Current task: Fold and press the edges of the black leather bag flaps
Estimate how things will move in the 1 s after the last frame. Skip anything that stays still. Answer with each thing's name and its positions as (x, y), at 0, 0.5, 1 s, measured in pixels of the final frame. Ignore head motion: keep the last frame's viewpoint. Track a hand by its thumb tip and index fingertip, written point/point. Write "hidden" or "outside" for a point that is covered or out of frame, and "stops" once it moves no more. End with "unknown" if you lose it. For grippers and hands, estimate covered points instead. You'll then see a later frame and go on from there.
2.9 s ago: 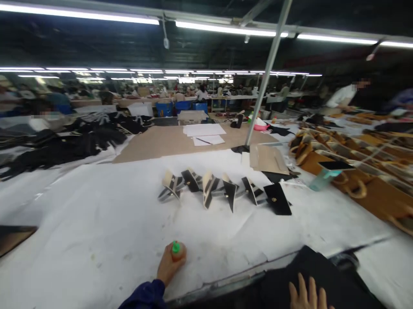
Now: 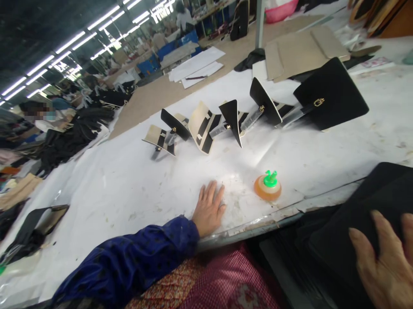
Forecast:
left hand: (223, 206)/(223, 188) (224, 218)/(233, 203) unknown

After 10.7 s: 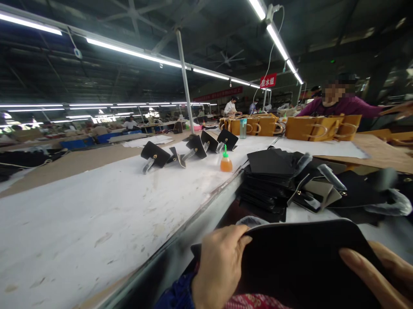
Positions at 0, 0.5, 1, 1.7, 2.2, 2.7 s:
black leather flap with cream lining: (294, 262) (299, 274) (303, 275) (300, 278) (302, 284) (298, 289)
left hand: (246, 234)/(255, 235) (249, 258)/(265, 244) (267, 248)/(277, 251) (275, 250)/(280, 244) (272, 258)/(274, 273) (267, 260)/(272, 276)

